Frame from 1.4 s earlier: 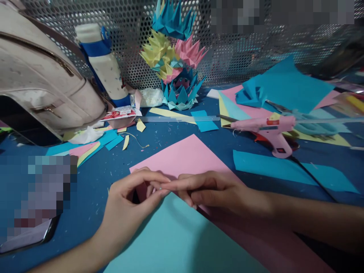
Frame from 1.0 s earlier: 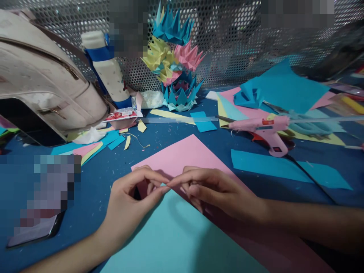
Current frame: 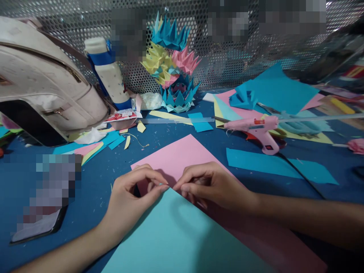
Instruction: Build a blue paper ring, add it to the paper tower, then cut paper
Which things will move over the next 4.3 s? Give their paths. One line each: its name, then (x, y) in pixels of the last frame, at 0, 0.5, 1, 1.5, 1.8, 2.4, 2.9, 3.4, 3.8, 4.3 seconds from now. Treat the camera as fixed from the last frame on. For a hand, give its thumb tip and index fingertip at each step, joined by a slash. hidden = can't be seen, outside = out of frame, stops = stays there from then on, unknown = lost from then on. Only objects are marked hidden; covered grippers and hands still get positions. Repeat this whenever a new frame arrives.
light blue paper sheet: (181, 237) (179, 239) (183, 257) (184, 262) (183, 266) (121, 205) (112, 150) (162, 245) (160, 253) (157, 199)
left hand: (165, 183)/(166, 187) (164, 182)/(166, 186) (176, 194)/(176, 199) (154, 169)/(152, 176) (176, 196)/(171, 204) (116, 145)/(104, 152) (71, 116)/(58, 126) (163, 189)/(154, 193) (176, 218)/(155, 257) (199, 259)/outside
right hand: (179, 188)/(175, 192) (176, 194)/(177, 196) (177, 203)/(184, 206) (178, 204)/(188, 205) (178, 209)/(186, 207) (179, 197)/(189, 197) (184, 190)/(188, 194) (182, 183)/(173, 179) (190, 225)/(169, 187) (181, 223)/(195, 230)

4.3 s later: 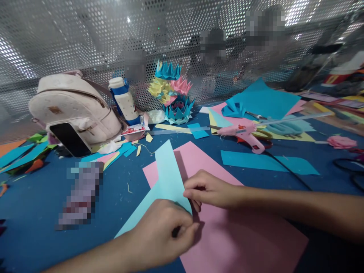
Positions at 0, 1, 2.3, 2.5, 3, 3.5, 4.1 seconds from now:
light blue paper sheet: (165, 186) (187, 235) (189, 211) (182, 198) (157, 164) (174, 185) (174, 177)
left hand: (197, 226)/(176, 240) (174, 179)/(166, 188) (164, 176)/(162, 182) (149, 160)/(145, 165) (120, 142)/(113, 145) (134, 148)/(132, 151) (124, 137)/(128, 131)
right hand: (182, 195)/(194, 209) (186, 200)/(198, 206) (187, 177)/(193, 180) (187, 163)/(197, 167) (190, 143)/(192, 148) (188, 157)/(193, 162) (193, 152)/(199, 156)

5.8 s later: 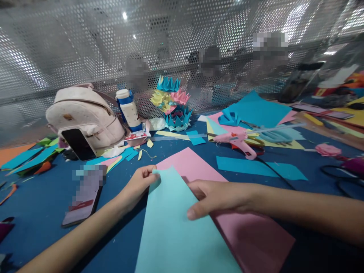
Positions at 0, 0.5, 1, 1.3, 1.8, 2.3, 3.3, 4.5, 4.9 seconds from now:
light blue paper sheet: (176, 231) (191, 224) (174, 223) (187, 222) (190, 225) (179, 210) (189, 215) (215, 224) (221, 229)
left hand: (165, 175)/(152, 180) (167, 176)/(165, 170) (168, 177)/(165, 172) (169, 179)/(169, 173) (169, 177)/(163, 171) (154, 170)/(151, 166) (160, 161)/(156, 163) (179, 184)/(177, 175) (164, 184)/(169, 161)
right hand: (190, 220)/(169, 207) (187, 175)/(175, 180) (190, 160)/(170, 195) (187, 168)/(171, 191) (193, 206)/(171, 186) (190, 156)/(189, 168) (186, 169)/(181, 168) (197, 163)/(186, 141) (188, 161)/(185, 162)

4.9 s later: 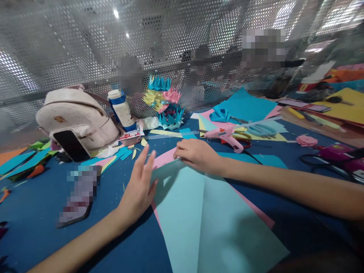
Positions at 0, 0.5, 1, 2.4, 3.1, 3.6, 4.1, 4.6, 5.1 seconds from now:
light blue paper sheet: (208, 216) (205, 211) (194, 204) (191, 199) (192, 201) (199, 206) (195, 206) (198, 212) (204, 211)
left hand: (156, 179)/(159, 156) (181, 215)/(193, 202) (180, 209)/(180, 183) (180, 214)/(180, 193) (182, 214)/(181, 193) (182, 220)/(184, 203) (176, 221)/(182, 207) (174, 226)/(182, 206) (176, 230)/(185, 206)
right hand: (179, 156)/(176, 158) (182, 176)/(171, 173) (187, 188)/(178, 188) (192, 189)/(180, 188) (190, 200)/(177, 184) (177, 200)/(163, 178) (161, 203)/(143, 189) (169, 202)/(154, 183) (199, 180)/(187, 163)

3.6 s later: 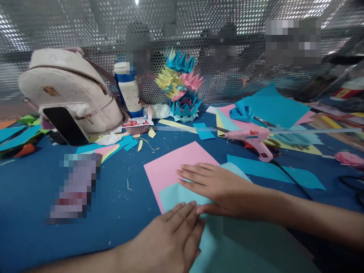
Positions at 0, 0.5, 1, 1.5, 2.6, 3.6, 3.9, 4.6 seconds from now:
light blue paper sheet: (227, 231) (225, 234) (227, 241) (231, 236) (231, 240) (236, 238) (233, 245) (203, 178)
left hand: (203, 245)/(206, 221) (197, 246)/(201, 225) (192, 251)/(202, 225) (194, 255)/(206, 225) (192, 252)/(205, 226) (198, 239)/(205, 212) (185, 212)/(196, 191) (173, 211)/(186, 195)
right hand: (196, 215)/(177, 183) (176, 217)/(153, 195) (185, 217)/(165, 188) (221, 192)/(206, 168) (174, 210)/(157, 191) (233, 182)/(221, 165) (220, 174)/(212, 168) (241, 166)/(241, 166)

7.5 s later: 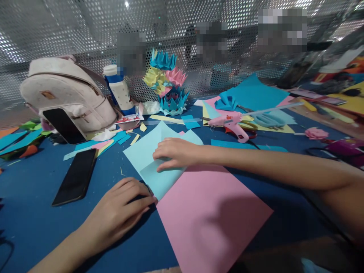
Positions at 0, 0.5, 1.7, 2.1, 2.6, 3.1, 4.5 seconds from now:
light blue paper sheet: (159, 159) (160, 153) (161, 151) (162, 149) (162, 152) (161, 155) (161, 151)
left hand: (144, 203)/(161, 201) (151, 200)/(165, 191) (160, 210)/(170, 195) (174, 203)/(180, 182) (158, 213)/(168, 200) (154, 215)/(167, 200) (179, 197)/(183, 178)
right hand: (157, 171)/(159, 163) (153, 173)/(158, 166) (154, 174)/(159, 167) (155, 173)/(160, 168) (156, 170)/(151, 161) (196, 184)/(186, 170) (194, 181)/(187, 177)

